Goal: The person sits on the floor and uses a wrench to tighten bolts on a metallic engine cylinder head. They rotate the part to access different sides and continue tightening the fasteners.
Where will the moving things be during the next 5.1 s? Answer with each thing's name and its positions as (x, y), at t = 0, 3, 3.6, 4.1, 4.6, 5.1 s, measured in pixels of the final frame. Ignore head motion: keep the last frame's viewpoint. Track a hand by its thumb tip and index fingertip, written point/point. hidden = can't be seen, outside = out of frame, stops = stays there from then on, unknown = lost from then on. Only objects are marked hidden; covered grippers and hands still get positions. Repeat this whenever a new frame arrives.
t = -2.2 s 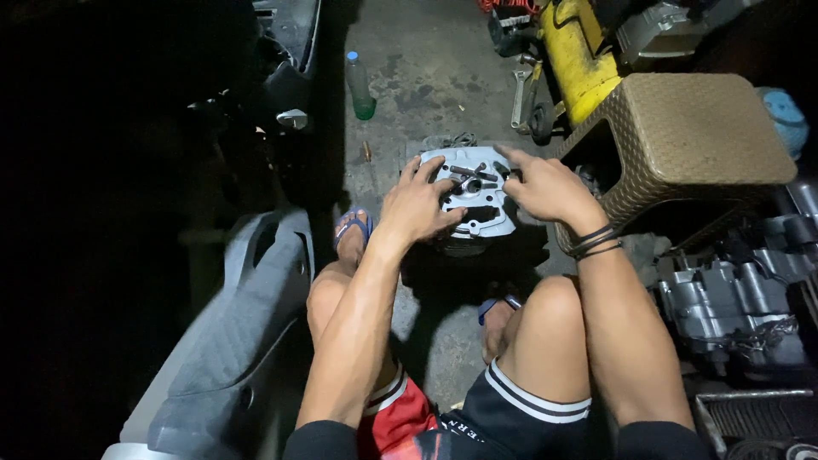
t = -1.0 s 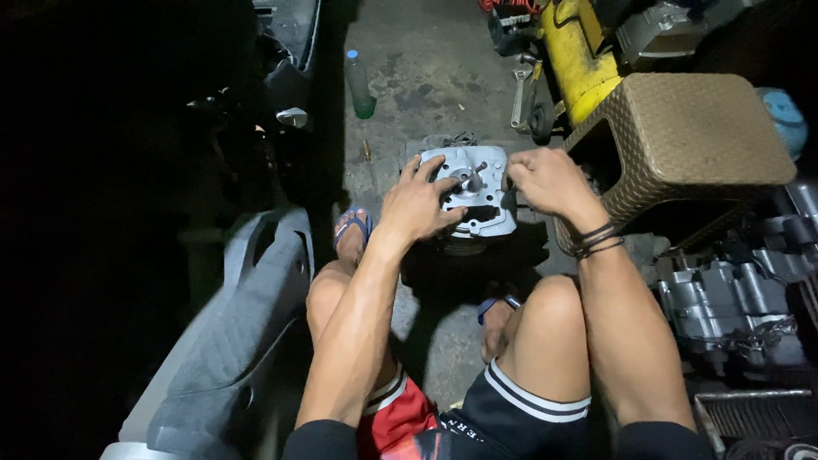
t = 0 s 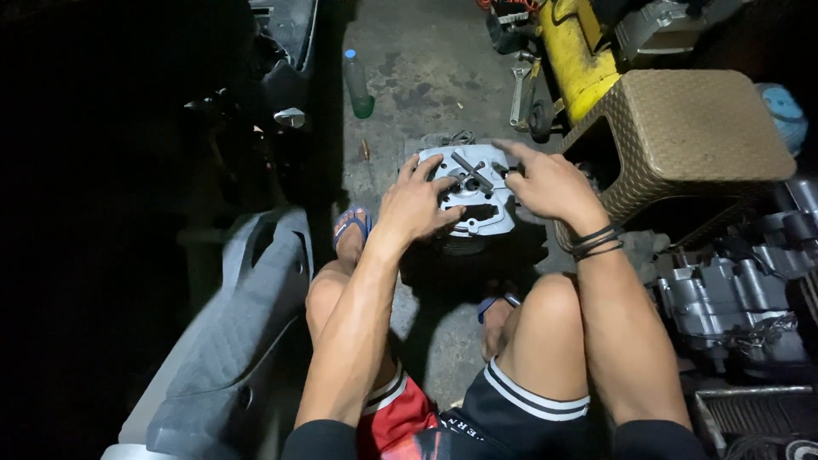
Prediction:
silver engine cylinder head: (467, 192) (464, 183) (419, 203) (433, 208) (461, 199) (469, 200)
T-handle socket wrench: (470, 174) (439, 168) (439, 168) (439, 168) (478, 159) (532, 103)
left hand: (461, 211)/(455, 184) (435, 193)/(431, 173) (396, 193)/(393, 157) (417, 188)/(414, 151) (427, 160)/(427, 142) (408, 169)/(403, 156)
right hand: (510, 178)/(502, 145) (457, 296)/(475, 228) (484, 196)/(485, 189) (479, 194)/(486, 189) (472, 210)/(475, 171) (543, 121)/(535, 119)

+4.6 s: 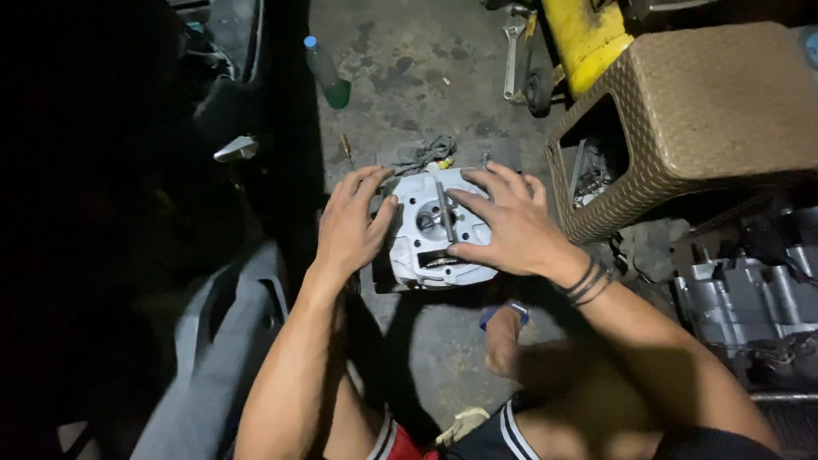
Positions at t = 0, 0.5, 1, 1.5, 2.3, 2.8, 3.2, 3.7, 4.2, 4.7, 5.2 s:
T-handle socket wrench: (444, 213) (496, 170) (515, 173) hidden hidden hidden (504, 236) (504, 236) (504, 236) hidden hidden
left hand: (391, 196)/(391, 171) (370, 210)/(365, 188) (360, 206)/(358, 181) (378, 210)/(380, 229) (404, 203)/(395, 184) (435, 214)/(419, 197) (311, 205)/(306, 192) (334, 230)/(327, 190) (342, 235)/(345, 185) (386, 225)/(367, 194) (395, 233)/(391, 225)
right hand: (451, 250)/(452, 198) (525, 151)/(515, 146) (526, 188)/(538, 186) (503, 187)/(509, 197) (539, 172)/(497, 144) (504, 175)/(481, 168) (525, 192)/(529, 173) (510, 208)/(513, 188) (502, 216)/(505, 196) (501, 219)/(509, 203) (503, 220)/(511, 211)

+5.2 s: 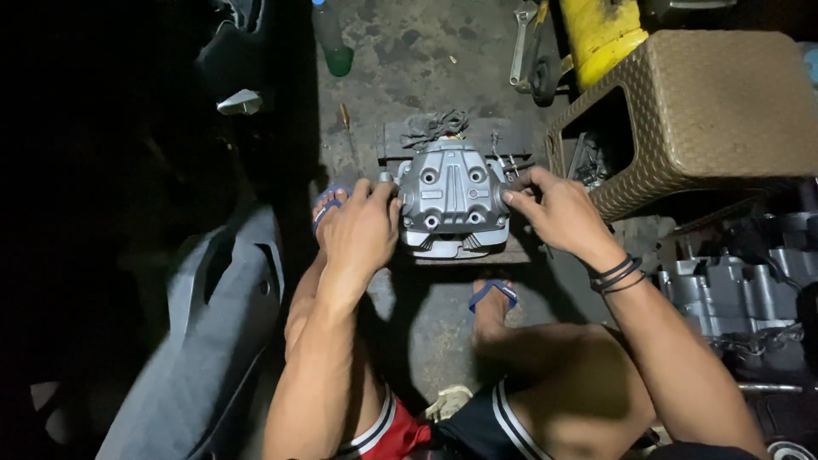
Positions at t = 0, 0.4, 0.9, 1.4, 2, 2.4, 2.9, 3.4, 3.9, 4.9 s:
round metal valve cap: (506, 194) (506, 194) (507, 196) (507, 200) (510, 203) (514, 208) (505, 206) (501, 210) stops
right hand: (511, 198)/(517, 191) (507, 195)/(521, 211) (504, 192)/(524, 208) (517, 211)/(529, 196) (508, 197)/(526, 198) (512, 205)/(528, 198) (511, 202)/(513, 183) stops

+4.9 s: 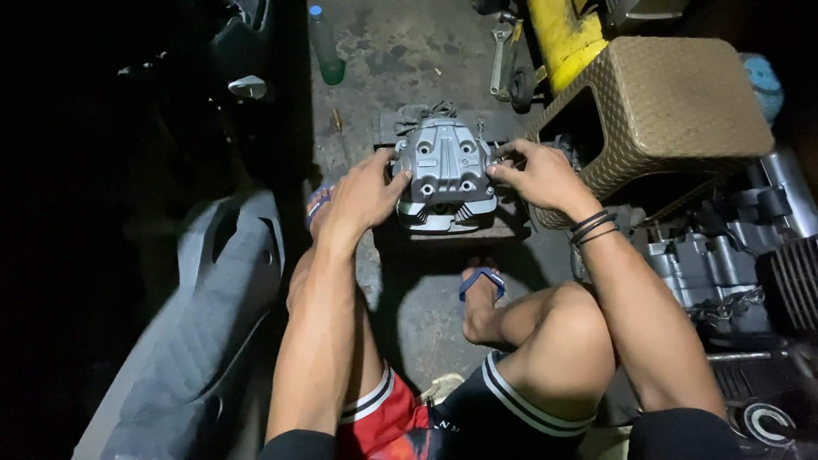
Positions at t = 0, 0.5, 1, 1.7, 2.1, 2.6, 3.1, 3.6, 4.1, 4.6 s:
round metal valve cap: (492, 166) (495, 167) (493, 165) (494, 166) (495, 164) (494, 164) (497, 163) (500, 167) (508, 151) (503, 161)
right hand: (497, 171)/(503, 156) (488, 191)/(497, 146) (491, 171)/(501, 153) (497, 167)/(497, 150) (494, 166)/(498, 156) (491, 172)/(499, 153) (488, 178)/(497, 140) (497, 188)/(497, 150) (499, 173)/(504, 137) (514, 183)/(508, 128)

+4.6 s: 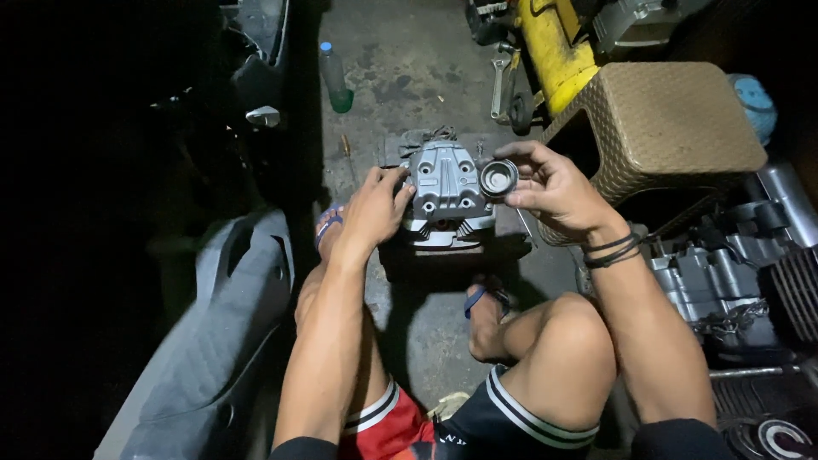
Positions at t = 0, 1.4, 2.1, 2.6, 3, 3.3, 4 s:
round metal valve cap: (498, 178) (477, 224) (494, 168) (509, 160) (517, 165) (511, 171) (504, 178)
left hand: (410, 189)/(406, 174) (402, 189)/(394, 185) (396, 193)/(394, 179) (406, 182)/(391, 190) (403, 197)/(405, 182) (399, 190)/(396, 181) (395, 173)/(396, 166)
right hand: (510, 198)/(503, 148) (490, 246)/(474, 194) (497, 192)/(500, 142) (513, 183)/(522, 139) (517, 185)/(527, 138) (510, 192)/(522, 133) (504, 206)/(512, 151)

